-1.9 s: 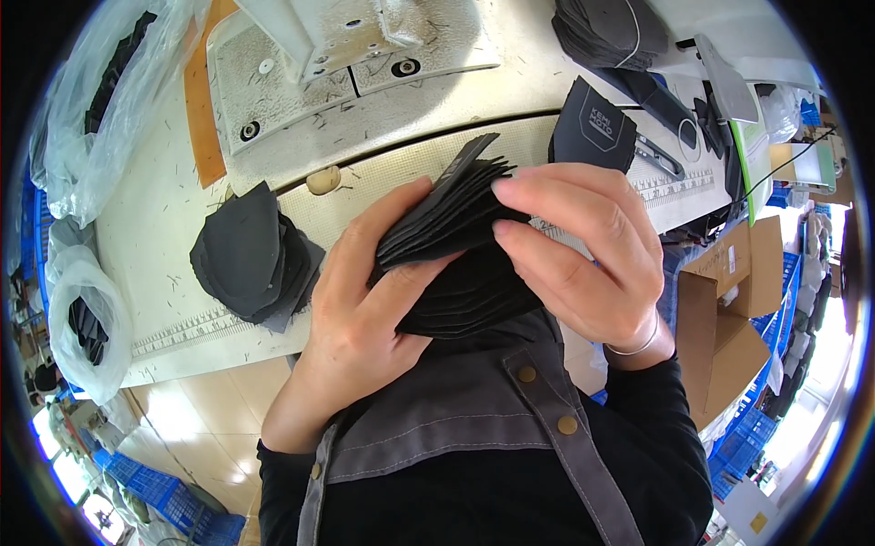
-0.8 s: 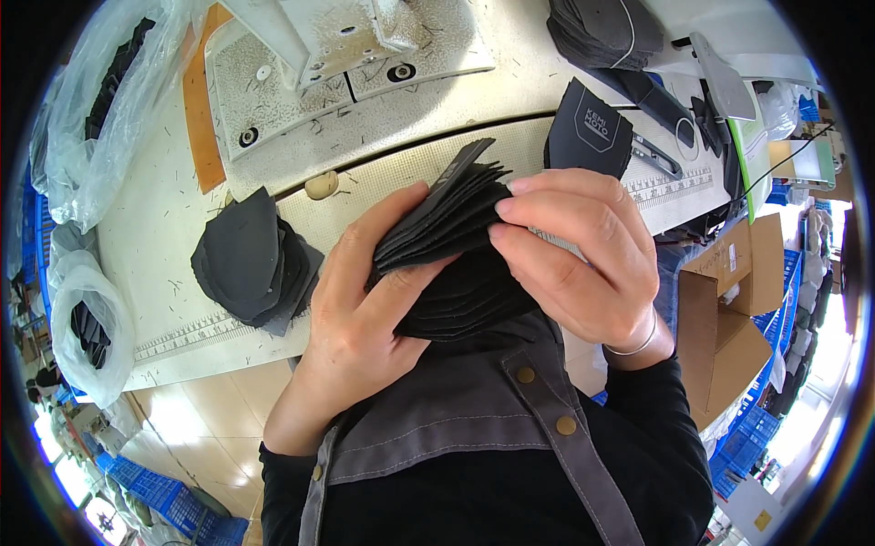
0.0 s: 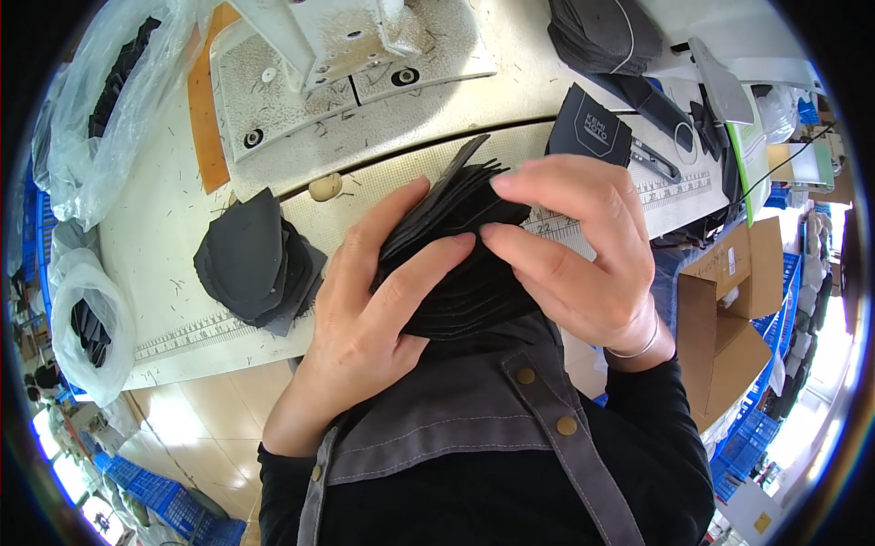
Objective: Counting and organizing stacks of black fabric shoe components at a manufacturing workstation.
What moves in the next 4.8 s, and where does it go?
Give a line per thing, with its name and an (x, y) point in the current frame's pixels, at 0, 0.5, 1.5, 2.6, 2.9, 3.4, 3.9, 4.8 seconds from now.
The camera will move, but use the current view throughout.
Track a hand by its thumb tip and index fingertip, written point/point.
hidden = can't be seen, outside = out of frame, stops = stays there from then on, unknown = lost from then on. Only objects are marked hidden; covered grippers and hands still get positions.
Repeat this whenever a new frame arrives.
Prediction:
thick loose stack of black fabric pieces with logo: (458, 246) (454, 247) (662, 208) (561, 160) (408, 157) (414, 184) (340, 214) (340, 214)
left hand: (421, 297)/(466, 234) (420, 300)/(460, 232) (592, 292)/(657, 246) (561, 144)/(545, 125) (391, 152)/(404, 118) (425, 199)/(414, 136) (244, 279)/(197, 207) (267, 260)/(126, 205)
right hand: (525, 247)/(500, 228) (521, 251)/(507, 230) (663, 200)/(619, 124) (622, 225)/(575, 146) (472, 230)/(452, 128) (519, 204)/(478, 135) (545, 192)/(508, 135) (611, 65)/(587, 9)

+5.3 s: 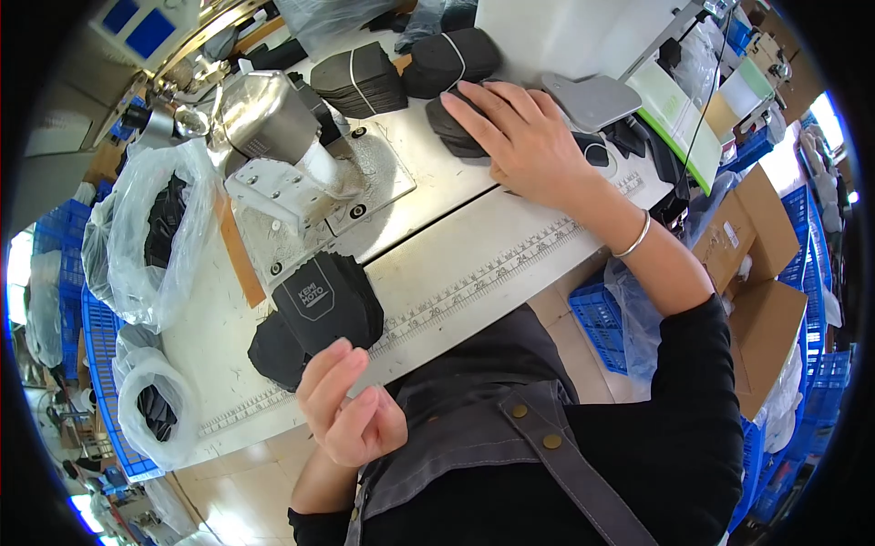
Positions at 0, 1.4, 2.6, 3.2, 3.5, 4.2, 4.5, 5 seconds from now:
rubber-banded bundle of black fabric pieces: (472, 120) (461, 286) (560, 153) stops
thick rubber-banded bundle of black fabric pieces: (321, 116) (321, 116) (326, 110) (252, 118) (158, 237) (490, 276) (494, 275) (499, 274)
left hand: (372, 392)/(367, 384) (496, 317)/(392, 225) (249, 135)/(257, 103) (183, 150)/(215, 160) (121, 259)/(108, 214) (500, 314)/(460, 219) (501, 317)/(453, 211) (491, 321)/(462, 219)
right hand: (507, 140)/(449, 97) (483, 325)/(449, 217) (551, 183)/(592, 124) (558, 189)/(594, 127) (573, 180)/(596, 130) (531, 261)/(494, 204) (531, 270)/(490, 201) (531, 248)/(499, 192)

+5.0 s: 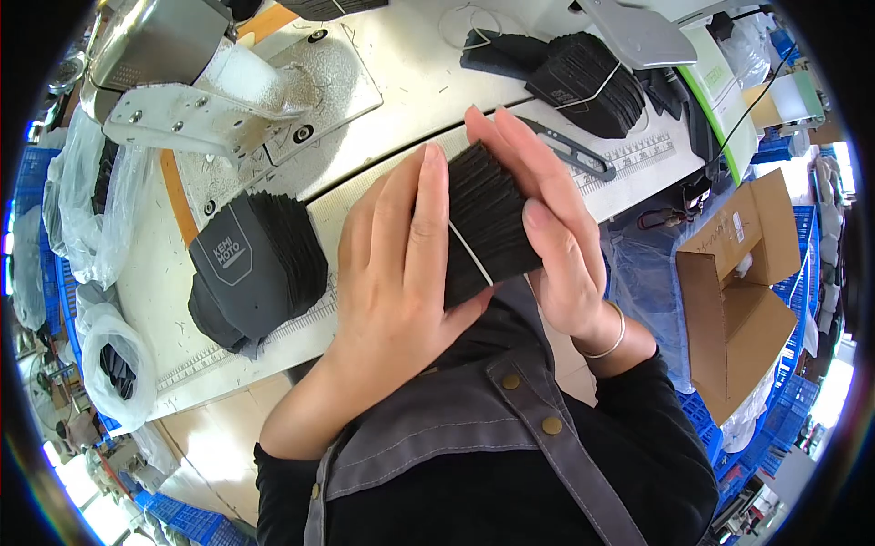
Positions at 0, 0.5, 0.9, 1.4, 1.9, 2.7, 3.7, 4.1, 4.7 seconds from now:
thick rubber-banded bundle of black fabric pieces: (485, 225) (481, 222) (476, 225) (472, 224) (470, 224) (452, 248) (451, 215) stops
left hand: (468, 281)/(442, 150) (495, 278)/(401, 142) (477, 272)/(399, 147) (473, 285)/(410, 160) (465, 272)/(397, 155) (472, 297)/(337, 206) (464, 293)/(491, 275) (464, 295)/(480, 287) (460, 285)/(485, 277)
right hand: (536, 204)/(500, 118) (594, 235)/(493, 120) (600, 241)/(500, 124) (539, 283)/(524, 253) (541, 274)/(534, 253) (531, 270)/(533, 244) (501, 299)/(522, 249) (498, 299)/(513, 243) (488, 307)/(504, 288)

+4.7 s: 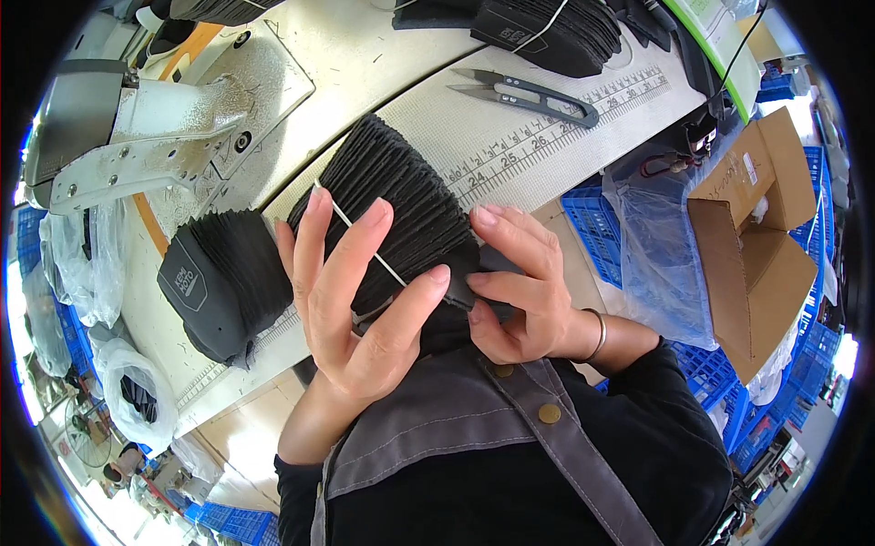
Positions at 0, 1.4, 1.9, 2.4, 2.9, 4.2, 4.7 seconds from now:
left hand: (425, 277)/(447, 268) (416, 267)/(439, 260) (431, 285)/(445, 282) (430, 286)/(449, 278) (423, 279)/(444, 276) (422, 274)/(437, 252) (409, 270)/(433, 259)
right hand: (472, 291)/(478, 273) (476, 291)/(478, 279) (489, 280)/(484, 263) (482, 282)/(469, 272) (485, 281)/(474, 272) (484, 296)/(470, 261) (496, 288)/(479, 251)

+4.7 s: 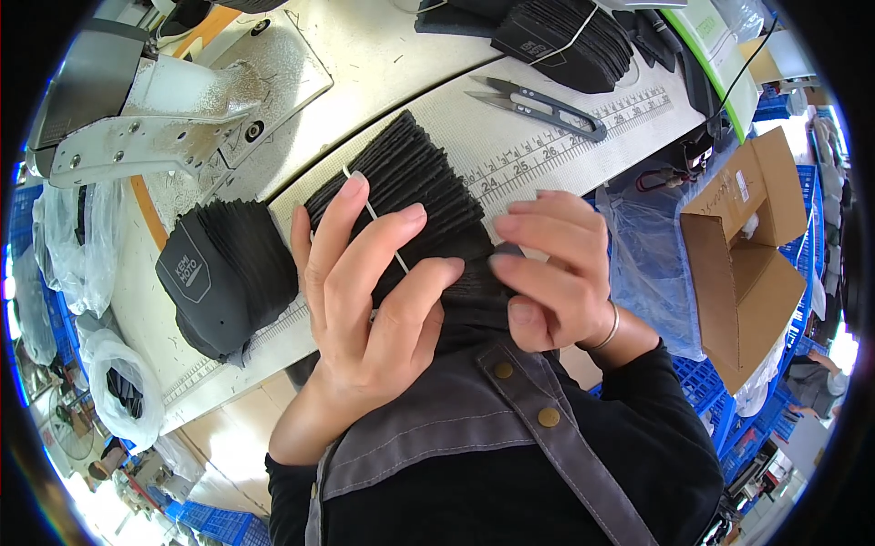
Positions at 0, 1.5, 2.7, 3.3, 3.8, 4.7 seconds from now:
left hand: (418, 269)/(445, 259) (411, 273)/(440, 262) (408, 272)/(441, 256) (402, 278)/(439, 232) (420, 271)/(449, 253) (420, 278)/(442, 256)
right hand: (503, 290)/(492, 253) (499, 271)/(492, 234) (493, 280)/(478, 248) (499, 284)/(481, 248) (496, 278)/(486, 250) (492, 276)/(480, 247)

